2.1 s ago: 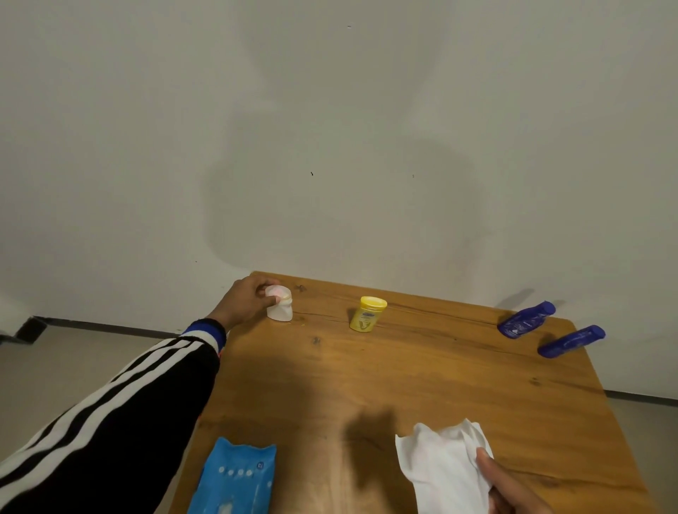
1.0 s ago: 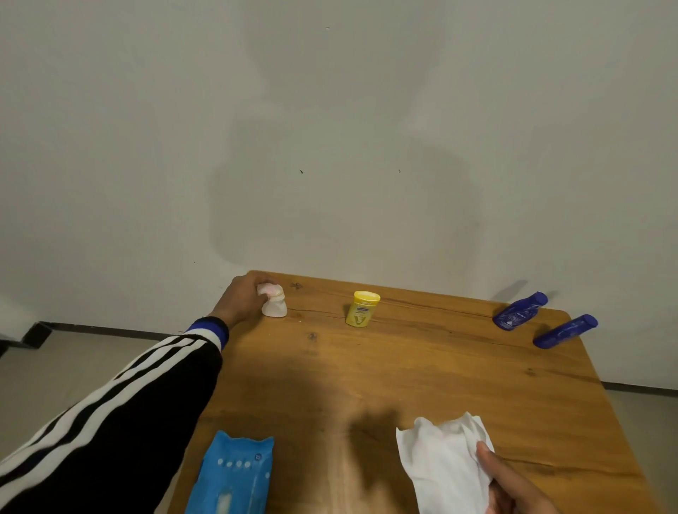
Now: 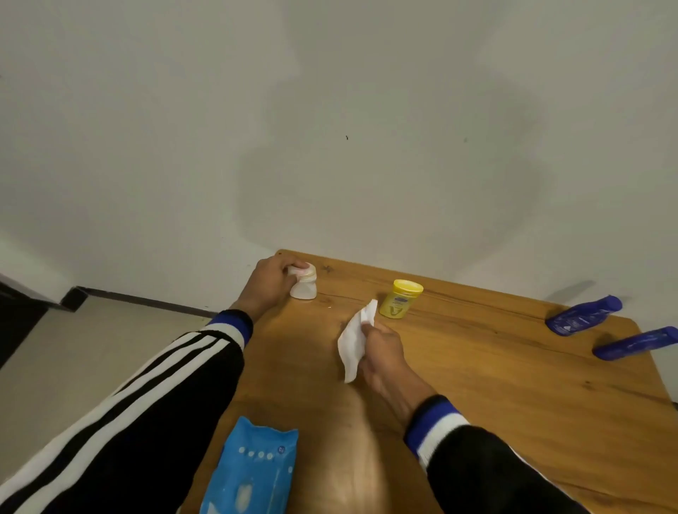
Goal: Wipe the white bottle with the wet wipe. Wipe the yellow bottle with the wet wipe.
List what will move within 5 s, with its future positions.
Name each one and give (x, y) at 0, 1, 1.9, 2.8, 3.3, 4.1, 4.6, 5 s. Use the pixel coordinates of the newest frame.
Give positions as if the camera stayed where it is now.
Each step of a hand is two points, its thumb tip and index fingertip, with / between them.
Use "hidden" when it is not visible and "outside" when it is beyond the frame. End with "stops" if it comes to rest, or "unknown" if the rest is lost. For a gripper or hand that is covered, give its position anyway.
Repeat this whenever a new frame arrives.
white wet wipe: (355, 339) (330, 309) (419, 408) (565, 464) (612, 467) outside outside outside
yellow Vaseline lotion bottle: (400, 299) (400, 299) (400, 299) (406, 303) (460, 331) (549, 488) outside outside
left hand: (293, 275)/(304, 266) (297, 272)/(305, 264) (300, 277)/(315, 247) (400, 305)/(405, 292) (445, 314)/(437, 308) (549, 422)/(539, 423) (606, 470)/(585, 439) (662, 490)/(632, 452)
right hand: (362, 325)/(355, 321) (315, 323)/(315, 299) (433, 389)/(430, 366) (553, 474)/(527, 426) (657, 469)/(585, 405) outside outside outside

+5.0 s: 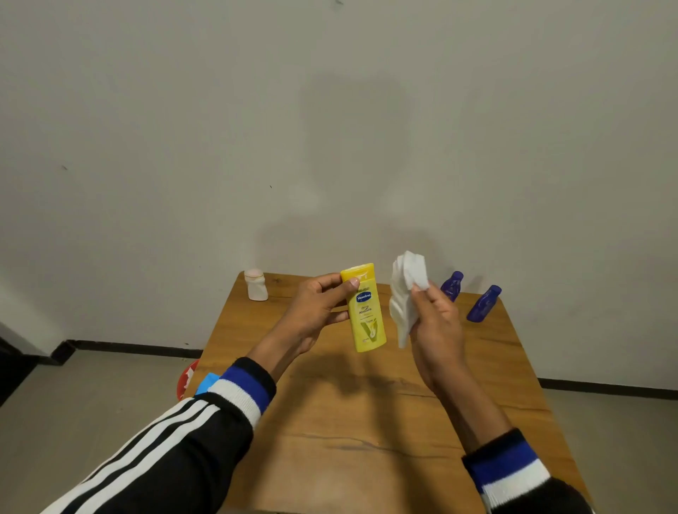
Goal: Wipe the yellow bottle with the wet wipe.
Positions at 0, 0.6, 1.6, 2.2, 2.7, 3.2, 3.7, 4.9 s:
white wet wipe: (407, 293) (341, 303) (331, 286) (403, 303) (333, 281) (341, 268) (341, 260) (353, 266)
yellow Vaseline lotion bottle: (364, 307) (358, 273) (346, 285) (332, 281) (335, 291) (342, 315) (349, 309) (335, 283)
left hand: (357, 282)/(362, 282) (346, 253)/(354, 269) (334, 247)/(344, 259) (321, 244)/(330, 256) (328, 253)/(342, 265) (342, 264)/(355, 265) (342, 266)/(358, 270) (327, 240)/(347, 251)
right hand: (415, 285)/(407, 269) (357, 333)/(342, 305) (356, 303)/(337, 279) (417, 299)/(402, 288) (348, 310)/(339, 278) (347, 295)/(342, 263) (355, 257)/(346, 259) (362, 267)/(357, 257)

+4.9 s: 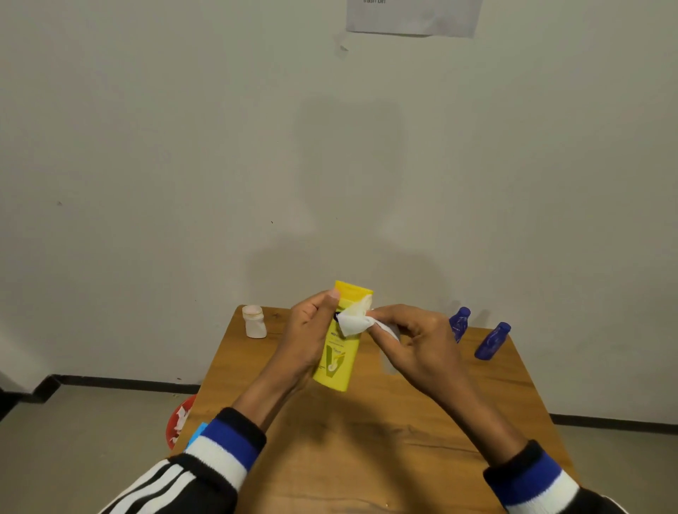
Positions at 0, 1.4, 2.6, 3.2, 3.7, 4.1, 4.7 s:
white wet wipe: (362, 321) (350, 305) (397, 343) (334, 329) (320, 333) (333, 312) (381, 334)
yellow Vaseline lotion bottle: (342, 337) (340, 351) (325, 362) (322, 373) (332, 390) (334, 374) (329, 381)
left hand: (334, 290)/(355, 302) (337, 300)/(354, 306) (301, 300)/(347, 306) (294, 306)/(346, 322) (328, 314)/(360, 328) (328, 311)/(358, 334) (312, 311)/(356, 336)
right hand: (372, 322)/(367, 311) (368, 304)/(359, 291) (399, 332)/(398, 319) (355, 350)/(347, 328) (335, 361)/(327, 332) (359, 320)/(349, 296) (383, 312)/(378, 310)

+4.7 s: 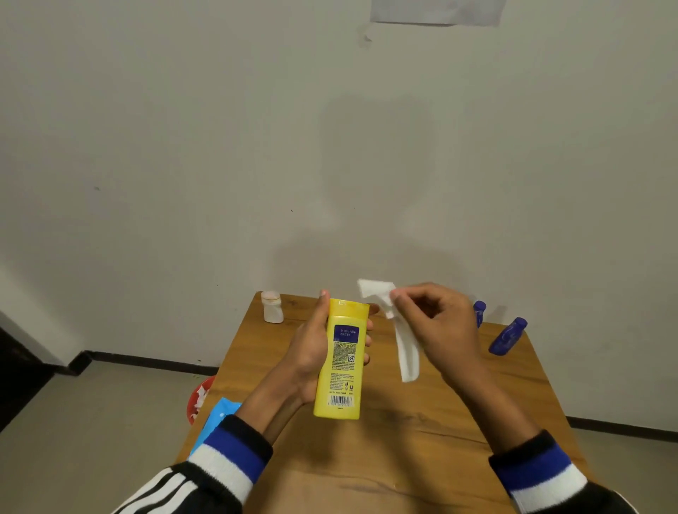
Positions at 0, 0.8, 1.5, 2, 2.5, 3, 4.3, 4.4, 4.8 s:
white wet wipe: (394, 315) (347, 308) (361, 296) (378, 281) (347, 303) (325, 376) (345, 409) (370, 390) (351, 339)
yellow Vaseline lotion bottle: (343, 358) (343, 367) (348, 360) (348, 352) (350, 365) (339, 342) (322, 339) (324, 338) (343, 354)
left hand: (329, 291)/(370, 318) (339, 295)/(370, 324) (339, 289)/(376, 325) (329, 287)/(377, 313) (351, 303)/(377, 320) (316, 284)/(366, 300) (291, 275)/(342, 293) (302, 275)/(342, 297) (337, 286)/(354, 311)
right hand: (397, 293)/(393, 292) (350, 318)/(356, 319) (368, 302)/(369, 295) (386, 283)/(385, 276) (348, 333)/(345, 324) (341, 376)/(330, 369) (358, 405)/(346, 396) (373, 388)/(367, 376) (361, 345)/(359, 331)

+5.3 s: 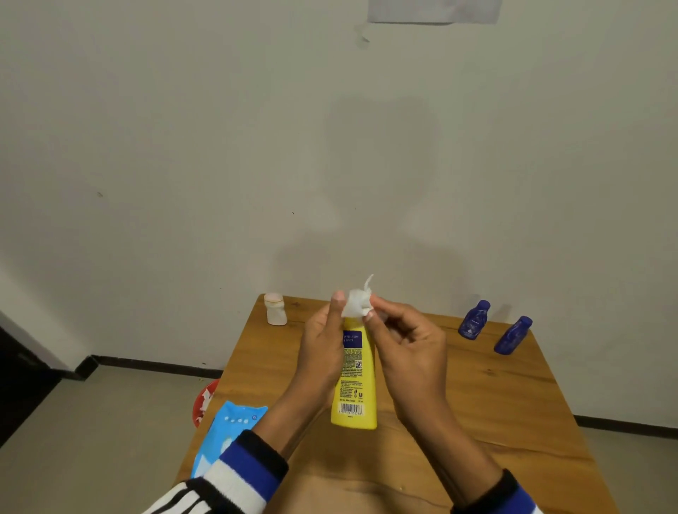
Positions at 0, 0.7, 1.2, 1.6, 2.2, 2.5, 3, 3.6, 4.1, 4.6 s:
white wet wipe: (358, 301) (367, 331) (363, 338) (352, 383) (358, 389) (375, 344) (389, 305) (389, 365) (395, 348) (366, 361)
yellow Vaseline lotion bottle: (355, 367) (354, 348) (362, 358) (340, 337) (345, 341) (338, 322) (359, 345) (338, 320) (344, 329) (348, 322)
left hand: (344, 291)/(370, 306) (341, 275)/(350, 313) (346, 290)/(354, 323) (310, 279)/(320, 313) (315, 279)/(332, 309) (333, 276)/(341, 283) (328, 276)/(377, 293) (295, 261)/(337, 273) (317, 282)/(345, 292) (357, 299)/(378, 329)
right hand: (373, 316)/(373, 300) (374, 336)/(371, 331) (362, 335)/(374, 337) (346, 375)/(361, 378) (350, 371)/(370, 374) (361, 376)/(366, 377) (389, 301)/(405, 275) (404, 354)/(399, 334) (381, 361)/(398, 327) (380, 387)/(365, 355)

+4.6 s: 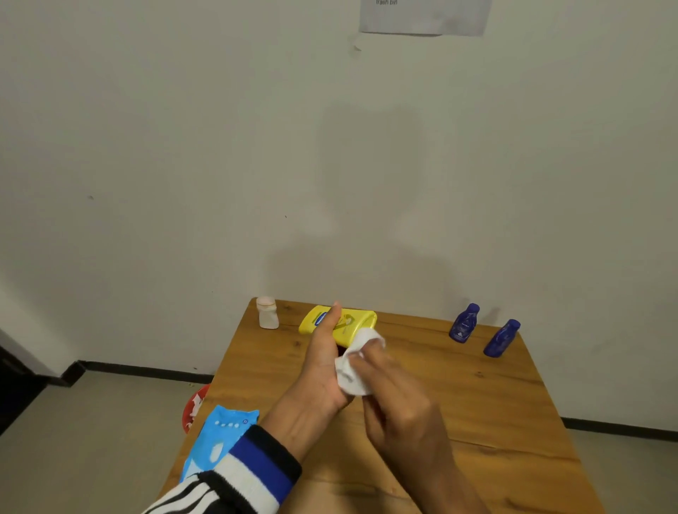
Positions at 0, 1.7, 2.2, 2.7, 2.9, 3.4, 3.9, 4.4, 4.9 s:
white wet wipe: (356, 362) (365, 357) (360, 363) (364, 357) (412, 299) (391, 294) (380, 299) (339, 348) (334, 323)
yellow Vaseline lotion bottle: (339, 324) (341, 319) (341, 317) (342, 315) (350, 327) (353, 336) (343, 333) (328, 331) (335, 320)
left hand: (348, 301)/(368, 331) (388, 339)/(367, 344) unknown
right hand: (370, 388)/(355, 356) (353, 367)/(349, 349) (354, 369)/(353, 351) (349, 359)/(345, 355) (402, 299)/(394, 295) (393, 294)/(383, 281) (377, 288)/(383, 281) (334, 348)/(330, 339) (333, 331)/(324, 323)

